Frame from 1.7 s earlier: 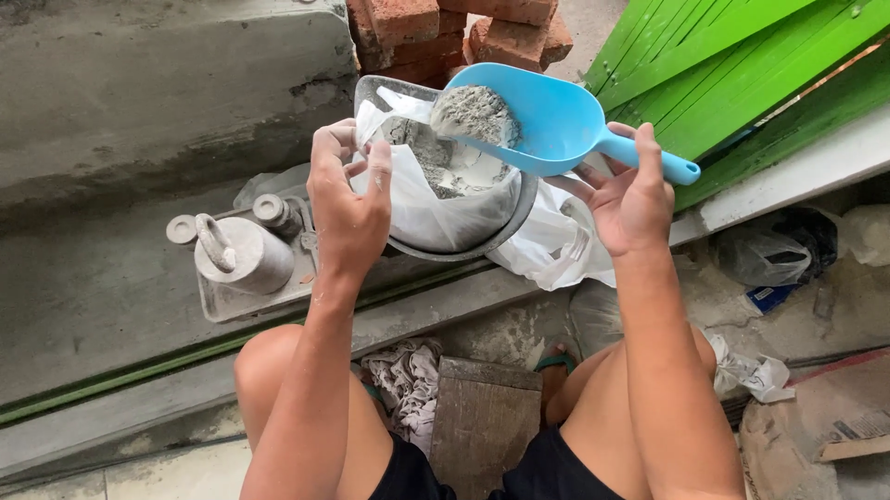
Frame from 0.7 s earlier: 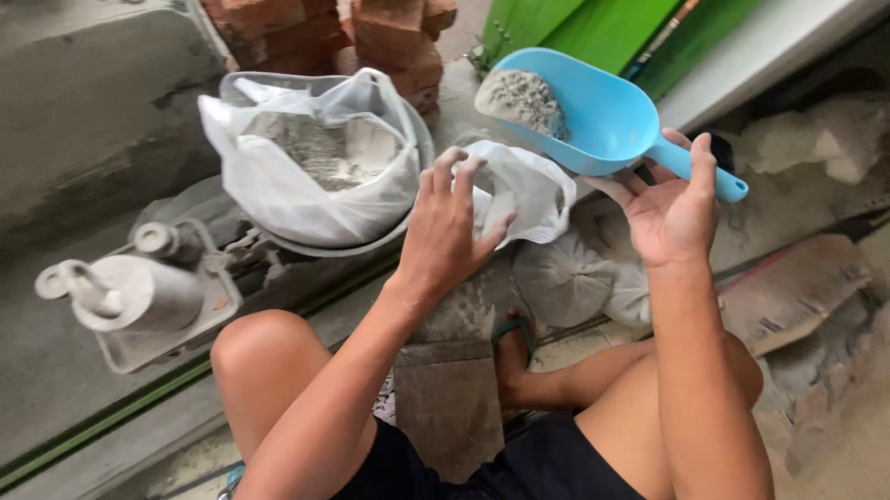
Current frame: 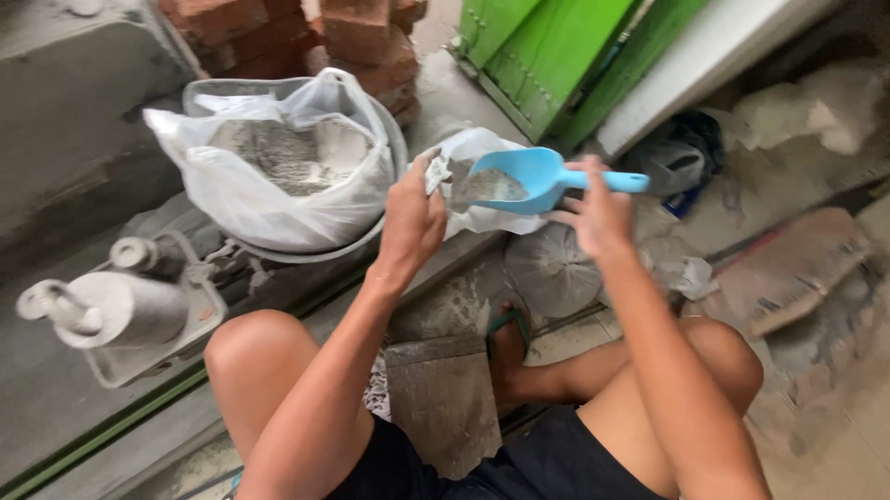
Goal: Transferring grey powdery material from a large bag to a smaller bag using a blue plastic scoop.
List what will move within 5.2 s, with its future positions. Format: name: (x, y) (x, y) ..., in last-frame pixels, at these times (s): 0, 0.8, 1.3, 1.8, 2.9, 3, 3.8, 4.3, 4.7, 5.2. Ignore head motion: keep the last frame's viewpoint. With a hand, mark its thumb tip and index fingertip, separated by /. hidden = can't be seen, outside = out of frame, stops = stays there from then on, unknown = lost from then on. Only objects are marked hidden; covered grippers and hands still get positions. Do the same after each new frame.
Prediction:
blue plastic scoop: (535, 181) (590, 117) (539, 55) (531, 40) (318, 159) (313, 156) (336, 146) (359, 124) (386, 112) (436, 89)
large white plastic bag of grey powder: (285, 164) (285, 164) (285, 164) (304, 169) (277, 160) (269, 161) (271, 165) (274, 169) (287, 169) (268, 166)
left hand: (432, 187)/(440, 145) (434, 178)/(420, 138) (347, 112)/(372, 52) (336, 26)/(343, 49) (208, 154)/(235, 187) (206, 151)/(235, 182) (203, 144)/(228, 188) (172, 142)/(196, 161) (182, 133)/(201, 136) (134, 158)/(135, 162)
right hand: (589, 156)/(569, 165) (649, 104)/(628, 103) (639, 75)/(601, 46) (636, 63)/(588, 39) (330, 170)/(323, 160) (332, 157)/(324, 156) (388, 119)/(370, 133) (428, 99)/(403, 114) (470, 84)/(434, 100) (539, 78)/(493, 89)

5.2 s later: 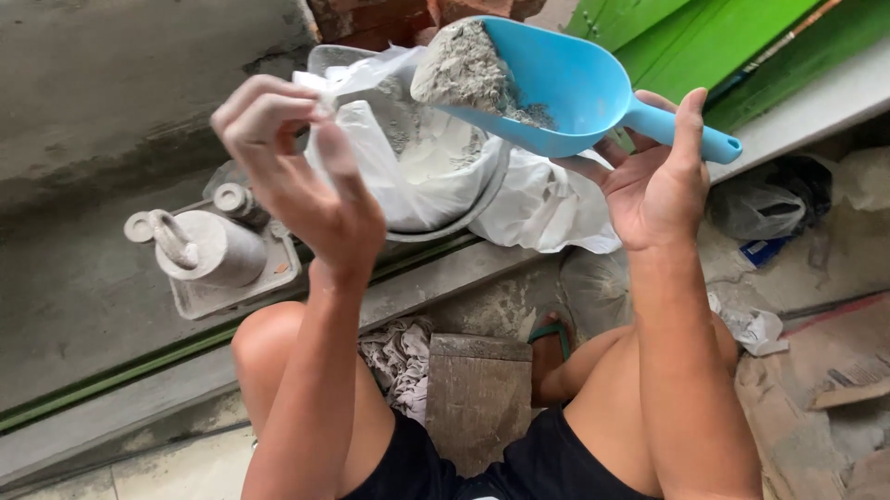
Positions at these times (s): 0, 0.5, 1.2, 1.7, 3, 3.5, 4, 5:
blue plastic scoop: (574, 94) (713, 142) (636, 214) (564, 158) (578, 96) (493, 121) (480, 140) (450, 137)
small white plastic bag: (545, 201) (545, 201) (573, 190) (573, 189) (524, 209) stops
left hand: (321, 120)/(313, 123) (520, 126)/(509, 69) (554, 180)/(568, 158) (530, 146)/(539, 113) (331, 127)/(293, 106) (372, 152)/(356, 149) (390, 149)/(385, 154) (380, 152)/(376, 158)
right hand: (697, 102)/(634, 105) (869, 178)/(784, 169) (715, 197)/(684, 210) (554, 186)/(549, 175) (745, 110)/(671, 80) (483, 161)/(484, 151) (511, 140)/(495, 142) (501, 114)/(478, 129)

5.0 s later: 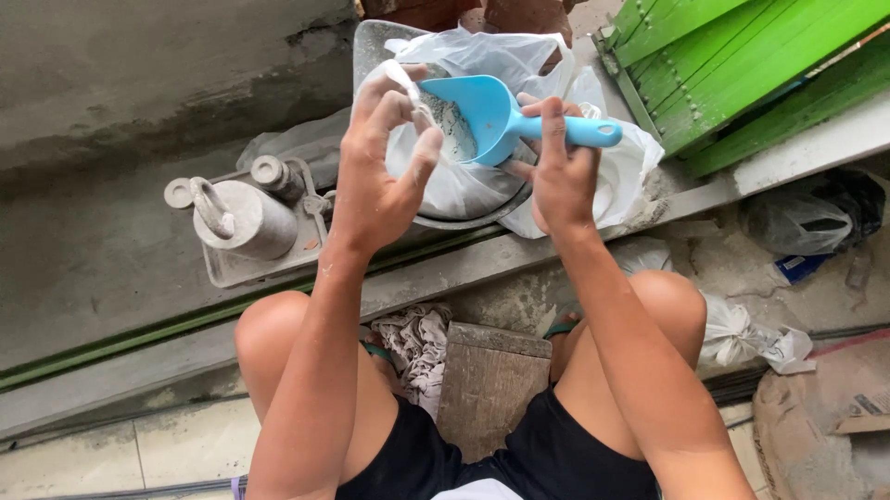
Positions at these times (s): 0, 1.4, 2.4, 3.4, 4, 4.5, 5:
blue plastic scoop: (498, 121) (695, 92) (683, 208) (766, 90) (553, 105) (526, 123) (509, 127)
large white plastic bag of grey powder: (466, 128) (459, 124) (459, 124) (459, 124) (456, 136) (452, 135) (447, 132)
small white plastic bag: (612, 174) (612, 174) (631, 174) (572, 192) stops
left hand: (433, 131)/(428, 137) (510, 96)/(501, 35) (636, 154)/(629, 114) (587, 128)/(590, 111) (396, 119)/(388, 122) (375, 147)/(385, 178) (394, 141)/(413, 146)
right hand: (556, 101)/(528, 115) (847, 139)/(768, 124) (768, 211)/(727, 217) (882, 143)/(827, 115) (631, 110)/(599, 96) (529, 129)/(518, 117) (515, 143)/(507, 99)

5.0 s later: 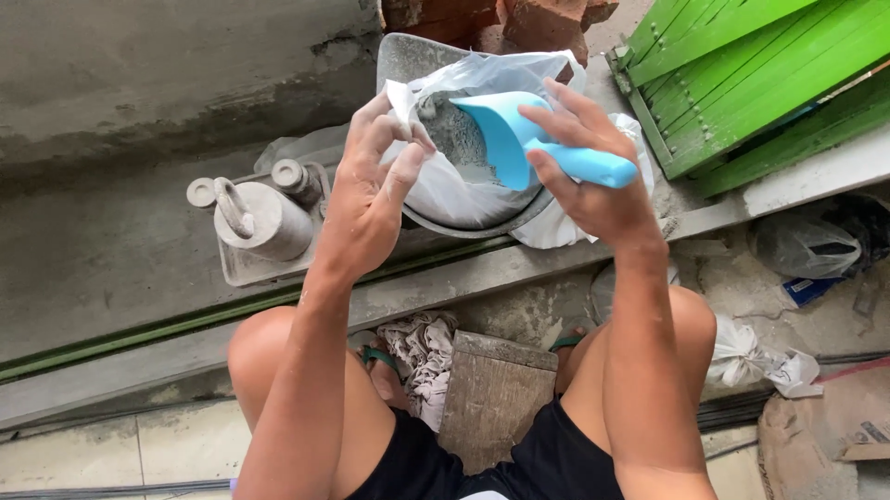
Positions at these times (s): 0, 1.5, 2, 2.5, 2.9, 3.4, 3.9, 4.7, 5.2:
blue plastic scoop: (526, 139) (519, 131) (534, 125) (582, 115) (652, 124) (774, 177) (737, 231) (621, 182) (721, 156)
small white plastic bag: (570, 211) (570, 211) (570, 211) (570, 211) (570, 211) (570, 211) (626, 186) (630, 173) (630, 184)
left hand: (417, 148)/(434, 154) (407, 120)/(409, 133) (401, 118)/(404, 121) (416, 124)/(414, 85) (527, 137)/(519, 73) (621, 156)/(611, 98) (629, 184)/(639, 131) (595, 166)/(597, 126) (613, 186)/(604, 154)
right hand: (531, 154)/(525, 111) (577, 121)/(555, 112) (610, 114)/(576, 106) (677, 117)/(627, 105) (768, 146)/(702, 127) outside/(829, 189) (838, 259)/(785, 239) (610, 190)/(617, 160) (749, 159)/(780, 137)

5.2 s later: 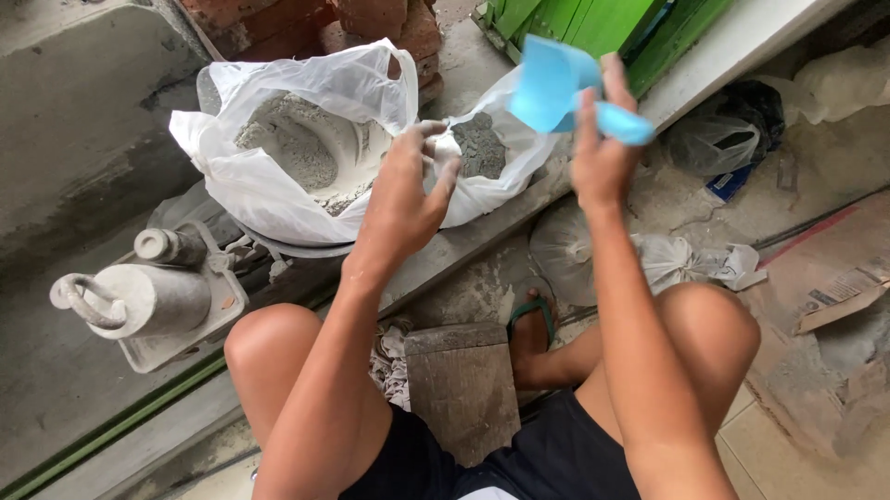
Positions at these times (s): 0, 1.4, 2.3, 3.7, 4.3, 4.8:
blue plastic scoop: (567, 94) (577, 16) (337, 136) (357, 138) (335, 148) (363, 128)
large white plastic bag of grey powder: (299, 147) (316, 166) (315, 175) (308, 170) (273, 179) (259, 172)
small white plastic bag: (487, 150) (476, 169) stops
left hand: (459, 161)/(445, 130) (394, 68)/(385, 71) (329, 209)/(288, 125) (225, 146)/(229, 154) (194, 89)/(205, 84) (142, 73)/(159, 64)
right hand: (590, 91)/(614, 60) (684, 55)/(678, 4) (364, 186)/(323, 138) (346, 172)/(353, 163) (325, 146)/(332, 146) (396, 102)/(386, 112)

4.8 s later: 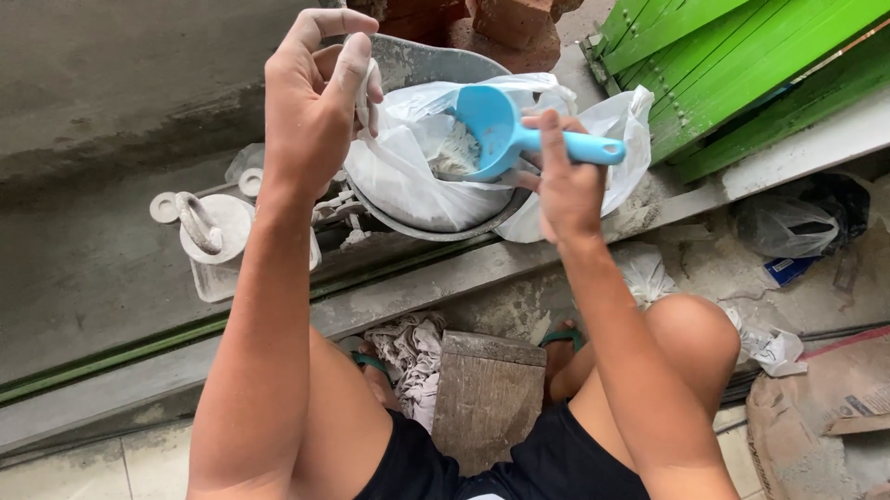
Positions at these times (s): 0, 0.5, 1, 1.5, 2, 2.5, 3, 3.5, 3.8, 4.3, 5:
blue plastic scoop: (503, 133) (537, 110) (568, 110) (645, 116) (787, 172) (700, 217) (615, 156) (761, 89) (678, 69) (554, 137) (490, 146)
large white plastic bag of grey powder: (438, 156) (435, 157) (446, 156) (470, 150) (470, 150) (470, 150) (470, 150) (470, 150) (470, 150) (430, 172) (428, 142)
small white plastic bag: (606, 160) (606, 160) (606, 160) (606, 160) (606, 160) (630, 182) (625, 180) (596, 196) stops
left hand: (365, 38)/(375, 32) (356, 40)/(366, 34) (368, 58)/(369, 34) (406, 19)/outside (630, 162)/(623, 118) (566, 181)/(582, 160) (557, 155)/(569, 138) (510, 98)/(512, 86) (433, 139)/(418, 92) (371, 115)/(370, 115) (392, 77)/(356, 70)
right hand: (549, 118)/(528, 124) (625, 95)/(583, 103) (673, 92)/(625, 108) (777, 123)/(709, 129) outside/(851, 199) (801, 219)/(751, 223) (595, 168)/(598, 159) (869, 141)/(861, 92) (795, 126)/(810, 54) (649, 157)/(620, 111) (487, 161)/(483, 130)

